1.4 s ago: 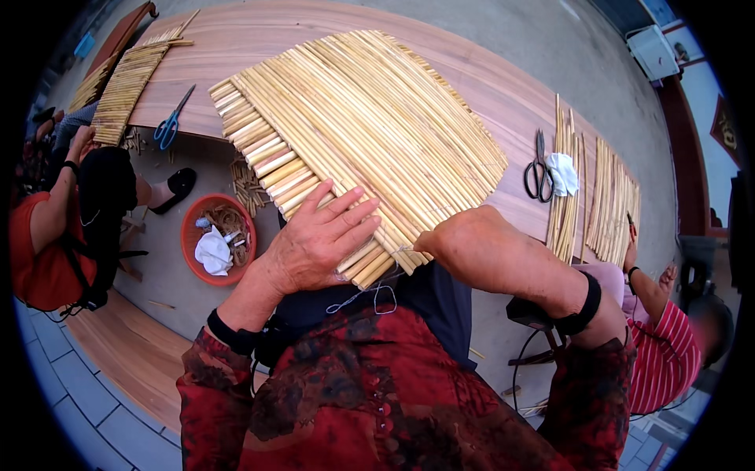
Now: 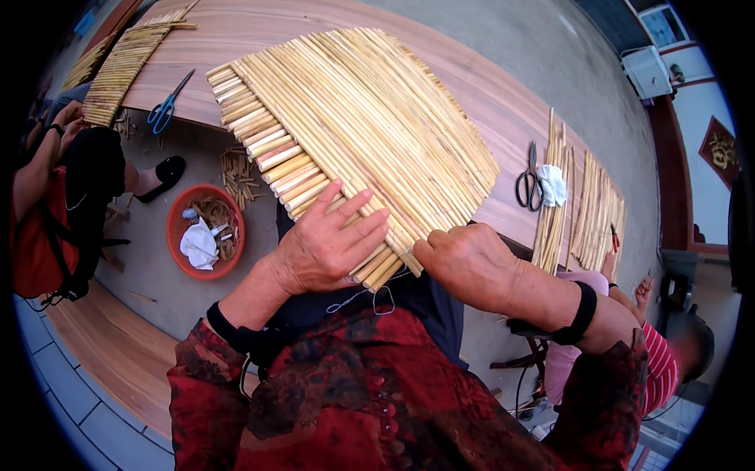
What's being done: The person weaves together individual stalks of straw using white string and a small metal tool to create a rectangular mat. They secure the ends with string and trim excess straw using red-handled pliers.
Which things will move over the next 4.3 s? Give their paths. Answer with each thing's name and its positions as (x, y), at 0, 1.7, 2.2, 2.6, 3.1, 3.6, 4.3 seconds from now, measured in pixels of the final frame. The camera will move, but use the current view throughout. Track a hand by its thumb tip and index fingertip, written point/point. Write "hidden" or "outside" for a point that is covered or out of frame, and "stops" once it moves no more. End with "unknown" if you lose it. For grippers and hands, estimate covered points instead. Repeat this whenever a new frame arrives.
woven straw mat: (354, 147) (346, 139) (347, 137) (373, 132) (461, 120) (441, 168) (462, 148)
white string with needle: (373, 300) (373, 298) (373, 299) (392, 291) (584, 221) (573, 135) (715, 244)
left hand: (365, 274)/(381, 226) (368, 263)/(382, 239) (369, 265)/(380, 239) (374, 255)/(396, 225) (419, 213)/(454, 166) (404, 281)/(457, 254) (461, 250)/(506, 217)
right hand: (439, 264)/(439, 259) (440, 266)/(434, 258) (409, 261)/(399, 230) (432, 241)/(426, 201) (653, 267)/(647, 227) unknown

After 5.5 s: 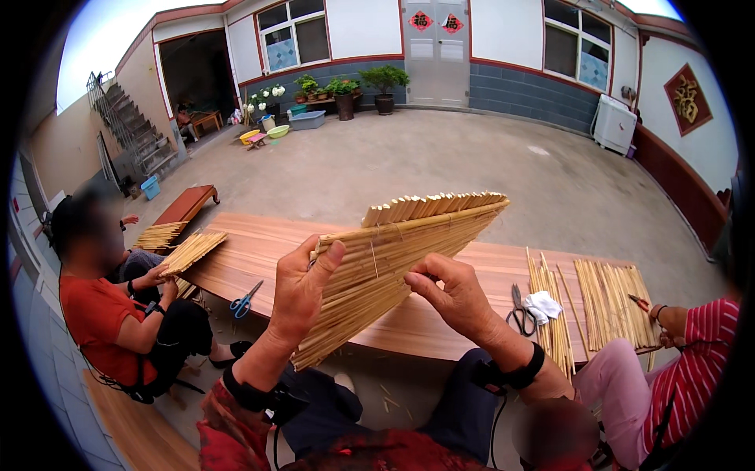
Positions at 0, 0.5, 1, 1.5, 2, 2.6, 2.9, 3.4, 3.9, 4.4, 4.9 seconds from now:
woven straw mat: (383, 261) (393, 276) (395, 279) (390, 291) (374, 293) (385, 293) (385, 287) (388, 290) (375, 289) (374, 295) (369, 290)
white string with needle: (377, 256) (355, 277) (337, 298) (343, 317) (335, 301) (310, 298) (314, 292) (311, 287) (299, 287) (302, 294) hidden
left hand: (339, 244)/(351, 244) (312, 279)/(328, 270) (318, 300)/(320, 284) (326, 312)/(324, 296) (319, 300)/(320, 285) (296, 297)/(290, 276) (307, 298)/(307, 290) (308, 310)/(313, 295) (203, 319)/(200, 305) (286, 302)/(288, 290) (291, 293)/(295, 283)
right hand: (412, 279)/(418, 279) (377, 289)/(379, 294) (337, 303)/(351, 309) (362, 378)/(378, 377) (412, 299)/(404, 280) (314, 253)/(327, 246) (315, 250)/(330, 244) (313, 256)/(325, 249) (291, 259)/(303, 251) (328, 291)/(322, 283) (317, 300)/(309, 292)

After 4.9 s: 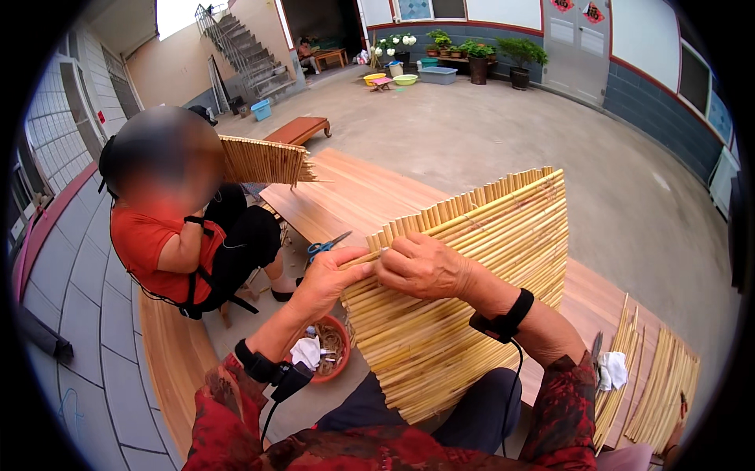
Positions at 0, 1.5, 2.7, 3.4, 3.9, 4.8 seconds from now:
woven straw mat: (458, 288) (451, 288) (567, 384) (569, 373) (481, 290) (435, 289)
white string with needle: hidden (382, 263) hidden (469, 380) (389, 277) (368, 278)
left hand: (371, 264)/(380, 253) (367, 263)/(375, 254) (472, 397)/(499, 376) (437, 381)/(457, 361) (363, 277)/(371, 249) (356, 279)/(359, 267)
right hand: (397, 280)/(390, 269) (407, 252)/(414, 253) (490, 401)/(498, 405) (476, 403)/(490, 395) (463, 315)/(481, 282) (511, 386)/(513, 372)

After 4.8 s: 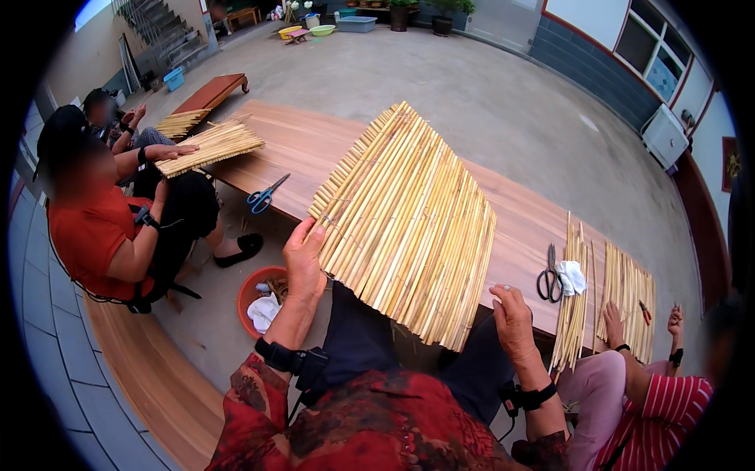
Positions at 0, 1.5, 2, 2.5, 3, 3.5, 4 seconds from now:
woven straw mat: (403, 224) (383, 231) (382, 230) (380, 229) (445, 254) (449, 239) (443, 239)
red-handled pliers: (645, 312) (645, 312) (650, 314) (660, 287) (646, 230) (501, 349) (459, 343)
white string with needle: (330, 224) hidden hidden hidden hidden (391, 277) hidden
right hand: (497, 305)/(495, 291) (636, 306)/(635, 306) (643, 307)/(642, 308) (659, 287)/(660, 283) (667, 218)/(661, 209) (512, 306)/(495, 304) (466, 302)/(451, 303)

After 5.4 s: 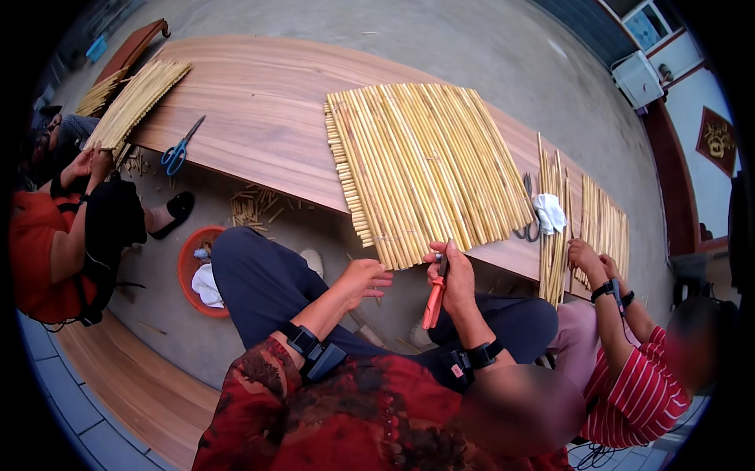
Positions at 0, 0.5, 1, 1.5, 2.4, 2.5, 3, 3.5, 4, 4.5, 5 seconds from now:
red-handled pliers: (438, 286) (408, 300) (389, 292) (383, 276) (390, 269) (394, 269) (394, 264) (395, 263) (443, 233) (472, 221) (537, 231)
white string with needle: (389, 238) (389, 238) (389, 238) (389, 238) hidden hidden hidden hidden (407, 198) (412, 210) (412, 210)
left hand: (384, 264)/(388, 266) (408, 308)/(411, 309) (385, 303)/(391, 304) (379, 285)/(387, 284) (385, 280)/(397, 280) (389, 281)/(400, 282) (360, 223)/(358, 233) (378, 224)/(374, 227) (375, 220)/(375, 223) (374, 229)/(382, 240) (358, 223)/(362, 230)
right hand: (453, 243)/(433, 246) (419, 262)/(406, 258) (395, 292)/(386, 284) (387, 288)/(399, 265) (384, 300)/(403, 263) (387, 297)/(406, 262) (390, 289)/(405, 258) (392, 284)/(404, 264) (433, 264)/(451, 233) (463, 240)/(472, 219) (527, 247)/(535, 230)

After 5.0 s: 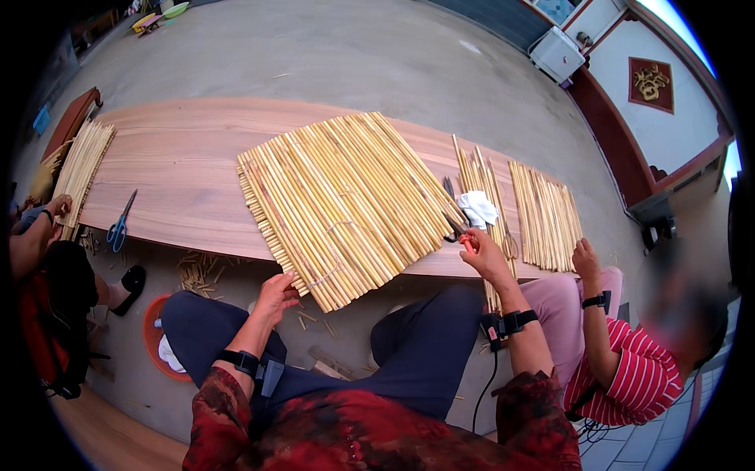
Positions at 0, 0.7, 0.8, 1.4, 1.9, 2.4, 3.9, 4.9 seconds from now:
woven straw mat: (344, 206) (338, 208) (335, 210) (327, 207) (319, 210) (321, 206) (315, 208) (315, 208)
red-handled pliers: (464, 238) (456, 259) (451, 256) (445, 257) (437, 258) (437, 258) (437, 258) hidden
white string with needle: (335, 250) (335, 250) (335, 250) (335, 250) (317, 233) (295, 254) (275, 269) (291, 247)
left hand: (290, 272)/(296, 277) (257, 261)/(264, 258) (262, 262)/(268, 260) (275, 261)/(281, 256) (275, 264)/(282, 258) (287, 265)/(291, 259) (295, 275)/(299, 272) (300, 282)/(307, 286)
right hand: (460, 255)/(465, 236) (458, 273)/(460, 254) (454, 271)/(455, 251) (368, 232)/(371, 227) (388, 179)/(389, 182) (315, 270)/(312, 262) (305, 281)/(310, 275) (317, 173)/(313, 171)

